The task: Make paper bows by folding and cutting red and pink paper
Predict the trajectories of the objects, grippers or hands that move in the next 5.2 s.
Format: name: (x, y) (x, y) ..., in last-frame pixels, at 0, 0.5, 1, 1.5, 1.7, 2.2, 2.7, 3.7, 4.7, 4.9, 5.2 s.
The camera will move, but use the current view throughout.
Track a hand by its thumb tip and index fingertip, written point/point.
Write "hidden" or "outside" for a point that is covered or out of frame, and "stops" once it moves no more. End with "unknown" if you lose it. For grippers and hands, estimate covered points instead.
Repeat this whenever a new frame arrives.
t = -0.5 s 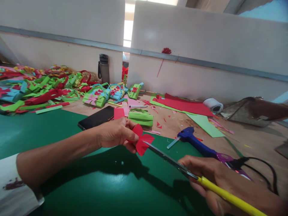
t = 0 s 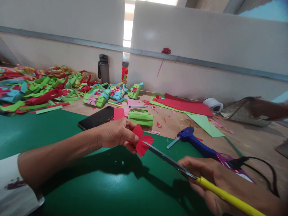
red paper bow cutout: (142, 141) (142, 140) (142, 140) (142, 140) (142, 139) (143, 136) stops
yellow-handled scissors: (194, 177) (193, 176) (192, 176) (192, 176) (192, 176) (194, 175) (194, 172) (192, 171) stops
left hand: (140, 142)/(139, 143) (141, 142)/(140, 141) (142, 142)/(140, 141) (141, 142)/(140, 141) (142, 141)/(140, 140) (143, 138)/(140, 138) (144, 136)/(146, 136) (146, 136)/(145, 135) (146, 136)/(144, 135) (146, 136)/(143, 135) (146, 136)/(146, 135)
right hand: (200, 213)/(183, 185) (194, 211)/(182, 183) (200, 209)/(182, 182) (189, 202)/(181, 181) (184, 195)/(179, 180) (189, 196)/(182, 181) (182, 184)/(181, 178) (186, 197)/(179, 175) (186, 198)/(176, 171) (187, 198)/(177, 172) (188, 195)/(179, 175)

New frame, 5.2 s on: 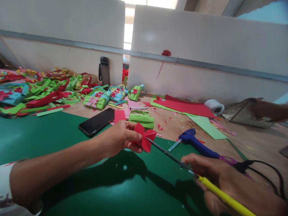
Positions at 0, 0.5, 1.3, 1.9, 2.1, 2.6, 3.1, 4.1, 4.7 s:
red paper bow cutout: (144, 137) (141, 127) (154, 149) (157, 152) (156, 154) (157, 155) (158, 155) (156, 147) (158, 152)
yellow-handled scissors: (195, 176) (195, 168) (167, 172) stops
left hand: (147, 139)/(147, 139) (142, 129)/(142, 129) (157, 152)/(152, 153) (159, 155)/(155, 152) (160, 154)/(151, 154) (160, 157)/(152, 155) (163, 158)/(154, 155) (160, 145)/(153, 146) (161, 155)/(156, 153)
right hand: (192, 202)/(182, 180) (197, 190)/(183, 165) (160, 155)/(164, 162) (164, 160)/(166, 164) (162, 161)/(164, 164) (161, 158)/(164, 161) (166, 157)/(168, 165) (163, 149)/(165, 153) (168, 150)/(169, 159)

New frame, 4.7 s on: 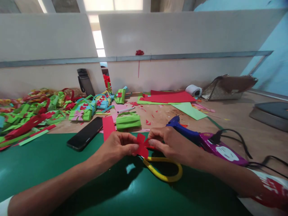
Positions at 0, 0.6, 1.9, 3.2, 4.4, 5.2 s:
red paper bow cutout: (142, 146) (137, 141) (121, 124) (122, 129) stops
yellow-handled scissors: (148, 161) (148, 161) hidden (164, 152) (159, 153) (160, 154)
left hand: (143, 147)/(141, 147) (138, 141)/(135, 144) (121, 125)/(119, 128) (124, 129)/(125, 128) (124, 130)/(127, 130) (125, 131)/(125, 131)
right hand: (150, 142)/(152, 149) (149, 146)/(149, 143) unknown

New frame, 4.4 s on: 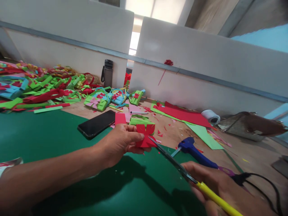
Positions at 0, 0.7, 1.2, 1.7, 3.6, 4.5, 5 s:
red paper bow cutout: (145, 136) (146, 136) (146, 137) (144, 147) (144, 131) stops
yellow-handled scissors: (194, 181) (194, 182) (194, 183) (193, 188) (191, 181) (187, 181) (187, 181)
left hand: (148, 137)/(148, 136) (150, 138)/(147, 137) (151, 139)/(148, 138) (145, 145)/(141, 145) (144, 133)/(144, 133) stops
right hand: (194, 215)/(178, 189) (193, 199)/(179, 190) (192, 207)/(184, 190) outside/(183, 193) (191, 198)/(172, 180) (176, 199)/(169, 173) (175, 197)/(170, 173)

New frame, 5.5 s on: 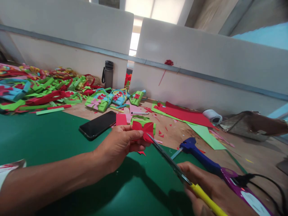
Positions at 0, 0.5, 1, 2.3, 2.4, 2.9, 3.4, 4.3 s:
red paper bow cutout: (144, 131) (144, 131) (144, 132) (145, 135) (145, 135) (145, 134) (148, 141) (149, 149)
yellow-handled scissors: (188, 182) (188, 181) (188, 183) (188, 184) (189, 184) (188, 184) (209, 197) (205, 199)
left hand: (147, 134)/(145, 134) (148, 134)/(146, 136) (149, 135)/(146, 136) (148, 138)/(146, 139) (148, 138)/(147, 139) (148, 136)/(147, 137) (149, 144)/(149, 142) (148, 152)/(148, 151)
right hand: (180, 200)/(171, 176) (181, 199)/(174, 183) (181, 199)/(172, 183) (182, 207)/(172, 186) (182, 206)/(173, 185) (185, 205)/(176, 189) (210, 214)/(189, 192) outside/(190, 204)

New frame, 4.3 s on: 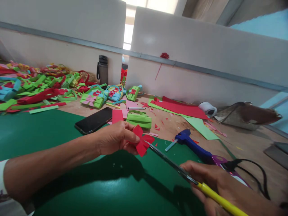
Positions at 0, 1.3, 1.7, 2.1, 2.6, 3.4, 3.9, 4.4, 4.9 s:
yellow-handled scissors: (194, 182) (192, 181) (192, 182) (192, 183) (196, 183) (193, 180) (192, 180) (191, 180) (199, 155)
left hand: (142, 142)/(141, 142) (141, 143)/(142, 142) (141, 144)/(142, 144) (142, 144)/(142, 143) (143, 141)/(142, 140) (144, 140)/(144, 140) (145, 139)/(142, 138) (145, 140)/(142, 140) (145, 137)/(141, 137)
right hand: outside/(181, 188) (187, 207)/(177, 185) (189, 211)/(177, 185) (193, 209)/(180, 186) (190, 205)/(184, 191) (187, 207)/(176, 182) (185, 201)/(179, 185) (191, 208)/(180, 187) (181, 160)/(181, 151)

